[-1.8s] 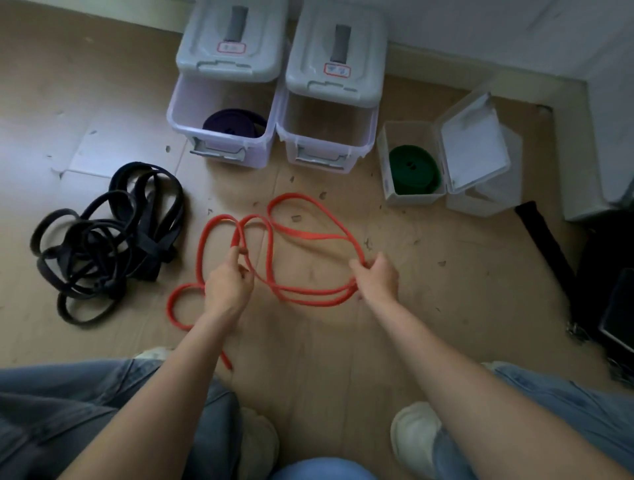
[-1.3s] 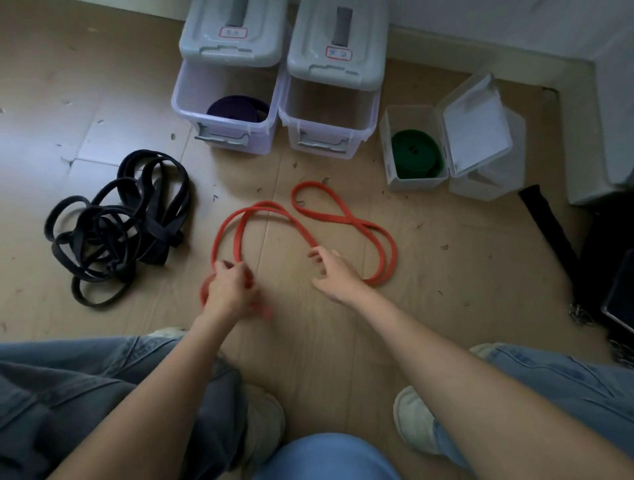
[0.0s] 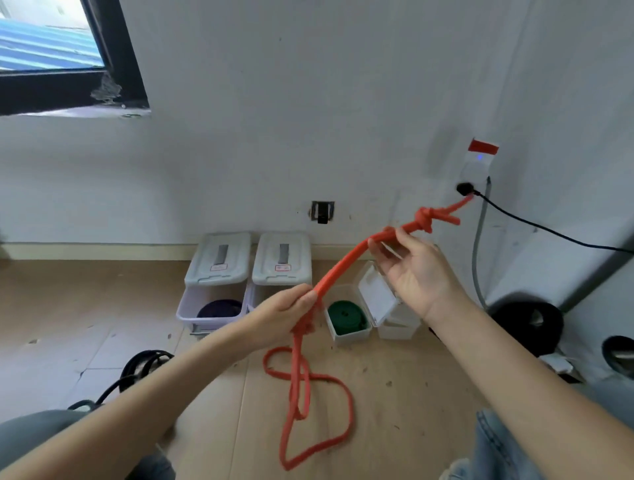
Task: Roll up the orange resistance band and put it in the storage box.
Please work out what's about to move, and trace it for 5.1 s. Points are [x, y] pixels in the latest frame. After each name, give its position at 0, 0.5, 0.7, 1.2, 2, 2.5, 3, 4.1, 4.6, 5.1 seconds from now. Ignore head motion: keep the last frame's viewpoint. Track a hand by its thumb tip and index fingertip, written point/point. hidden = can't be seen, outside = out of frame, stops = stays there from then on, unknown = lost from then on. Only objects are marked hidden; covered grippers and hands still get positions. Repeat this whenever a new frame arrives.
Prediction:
orange resistance band: [302, 332] [324, 323] [321, 323] [326, 312] [303, 346] [299, 298] [309, 354] [314, 359] [317, 336] [320, 323]
left hand: [318, 295]/[324, 309] [349, 299]/[355, 304] [337, 296]/[347, 309] [339, 317]/[350, 300] [334, 306]/[332, 316] [313, 304]/[307, 309] [340, 291]/[332, 303] [346, 307]/[339, 325] [330, 286]/[316, 303] [307, 316]/[299, 326]
right hand: [391, 227]/[386, 227] [340, 256]/[327, 271] [350, 243]/[334, 255] [370, 236]/[353, 245] [338, 305]/[335, 310] [374, 247]/[368, 258] [341, 295]/[337, 277] [333, 313]/[325, 301] [346, 334]/[333, 302] [364, 256]/[352, 256]

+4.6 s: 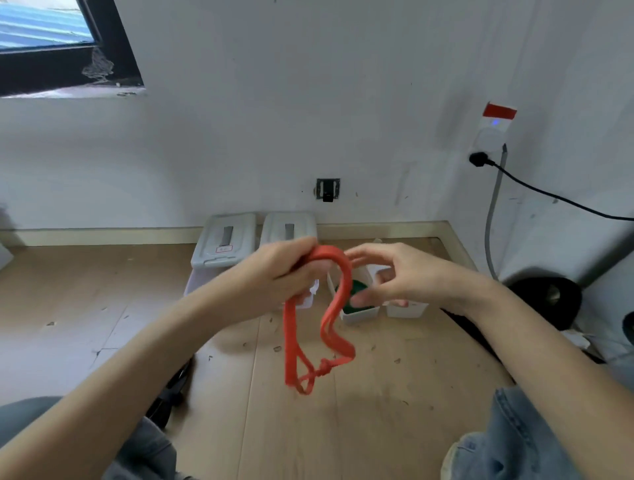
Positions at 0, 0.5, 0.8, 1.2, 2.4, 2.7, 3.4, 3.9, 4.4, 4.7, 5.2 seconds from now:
orange resistance band: [317, 312] [322, 299] [324, 300] [318, 298] [361, 371] [348, 368] [368, 375] [343, 368] [340, 360] [325, 340] [322, 308]
left hand: [330, 260]/[315, 278] [309, 293]/[301, 303] [311, 239]/[306, 260] [283, 306]/[276, 313] [331, 301]/[313, 313] [304, 269]/[312, 300] [326, 306]/[327, 305] [300, 267]/[311, 274] [313, 311]/[322, 299] [307, 271]/[315, 271] [310, 298]/[313, 284]
right hand: [348, 309]/[335, 278] [365, 227]/[353, 227] [349, 289]/[346, 267] [376, 234]/[374, 237] [352, 328]/[339, 312] [348, 286]/[340, 264] [322, 294]/[331, 285] [306, 290]/[322, 270] [318, 301]/[318, 290] [315, 278]/[317, 257] [314, 288]/[299, 277]

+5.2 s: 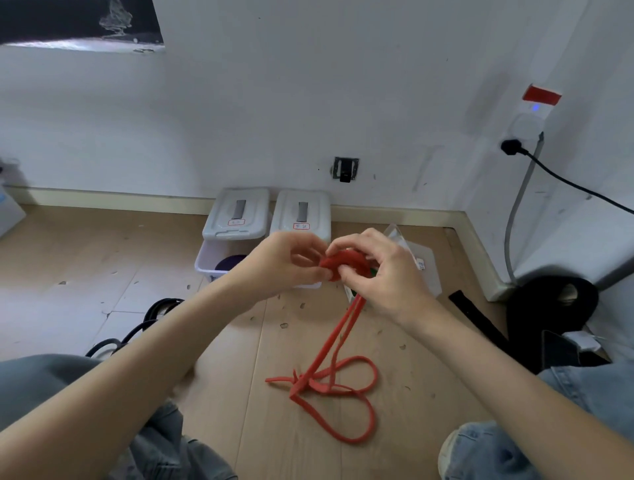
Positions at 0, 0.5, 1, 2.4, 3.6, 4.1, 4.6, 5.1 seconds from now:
orange resistance band: [345, 287] [336, 262] [326, 239] [340, 273] [336, 259] [338, 238] [315, 221] [334, 265]
left hand: [332, 276]/[336, 262] [336, 276]/[337, 262] [333, 248]/[331, 240] [338, 259]/[344, 250] [335, 260]/[337, 246] [338, 251]/[336, 236] [321, 213]/[327, 221] [338, 249]/[340, 248]
right hand: [337, 266]/[324, 253] [335, 260]/[337, 243] [330, 255]/[347, 240] [343, 259]/[339, 249] [347, 244]/[345, 222] [355, 240]/[359, 221] [351, 233]/[360, 222] [346, 248]/[336, 226]

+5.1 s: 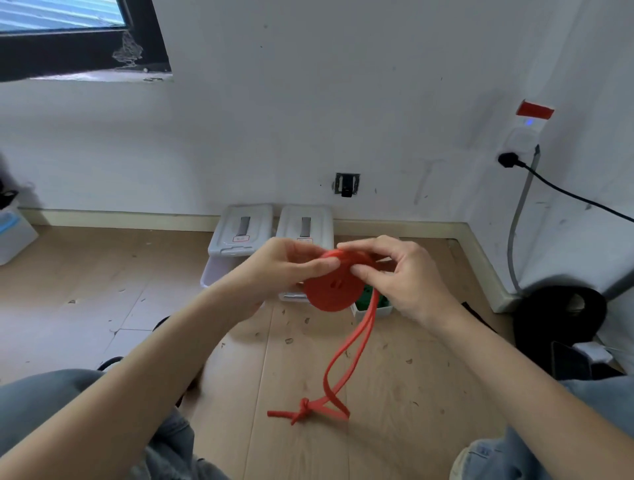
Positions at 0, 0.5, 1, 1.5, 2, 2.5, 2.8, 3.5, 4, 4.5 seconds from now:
orange resistance band: [335, 281] [315, 244] [326, 292] [314, 244] [315, 283] [308, 246] [318, 255] [302, 252] [308, 264] [321, 273]
left hand: [338, 265]/[340, 264] [307, 208]/[315, 219] [342, 255]/[338, 273] [307, 200]/[307, 231] [340, 243]/[335, 259] [299, 200]/[307, 216] [313, 211]/[319, 228] [302, 200]/[302, 215] [322, 226]/[322, 228] [323, 233]/[324, 237]
right hand: [346, 264]/[336, 244] [342, 269]/[352, 255] [340, 271]/[331, 251] [346, 256]/[352, 247] [338, 276]/[347, 263] [340, 257]/[343, 255] [341, 267]/[349, 251] [329, 273]/[339, 254] [343, 262]/[347, 241] [341, 275]/[349, 249]

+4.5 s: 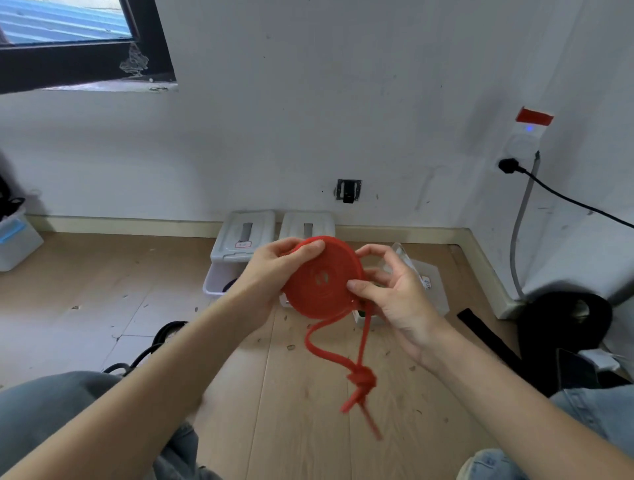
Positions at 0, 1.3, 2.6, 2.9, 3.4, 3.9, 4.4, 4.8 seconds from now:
orange resistance band: [323, 279] [315, 270] [326, 296] [311, 302] [339, 306] [406, 319] [437, 341] [435, 337]
small clear box with white paper-lined lid: [369, 307] [369, 307] [369, 307] [369, 307] [369, 307] [369, 307] [369, 307] [421, 271]
small translucent hinged box: [431, 289] [431, 289] [431, 289] [431, 289] [431, 289] [431, 289] [431, 289] [443, 277]
left hand: [324, 239]/[325, 243] [313, 229]/[316, 230] [335, 264]/[337, 254] [335, 262]/[342, 262] [342, 263]/[346, 262] [379, 294]/[374, 289] [421, 314]/[417, 309] [435, 297]/[432, 290]
right hand: [342, 281]/[350, 254] [334, 285]/[354, 266] [350, 295]/[356, 269] [348, 307]/[345, 283] [367, 292]/[350, 279] [413, 315]/[415, 296] [439, 337]/[436, 321] [437, 333]/[440, 300]

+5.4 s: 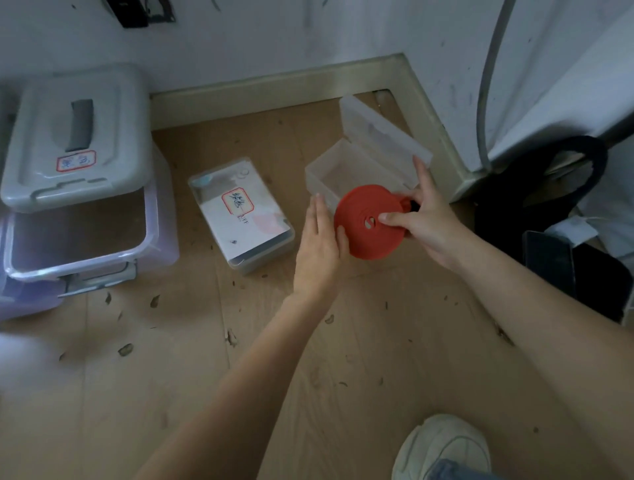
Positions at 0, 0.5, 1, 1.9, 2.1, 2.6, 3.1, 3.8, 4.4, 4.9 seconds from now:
orange resistance band: [371, 223] [400, 176] [332, 249] [328, 256] [328, 255] [329, 256] [328, 257] [325, 266] [324, 269] [331, 271]
small translucent hinged box: [355, 173] [345, 207] [314, 230] [311, 242] [308, 241] [319, 240] [319, 240] [321, 245] stops
left hand: [338, 223]/[315, 190] [323, 254]/[327, 242] [299, 278]/[299, 261] [322, 285]/[308, 242] [328, 279]/[310, 240] [310, 243]/[310, 227] [315, 257]/[313, 218] [311, 263]/[320, 236] [315, 265]/[314, 247] [319, 259]/[315, 227]
right hand: [374, 219]/[411, 156] [406, 174]/[425, 150] [327, 242]/[311, 224] [336, 236]/[312, 207] [340, 242]/[318, 222] [340, 240]/[327, 228] [333, 251]/[317, 224] [337, 261]/[336, 247] [325, 267]/[333, 247] [323, 268]/[332, 258]

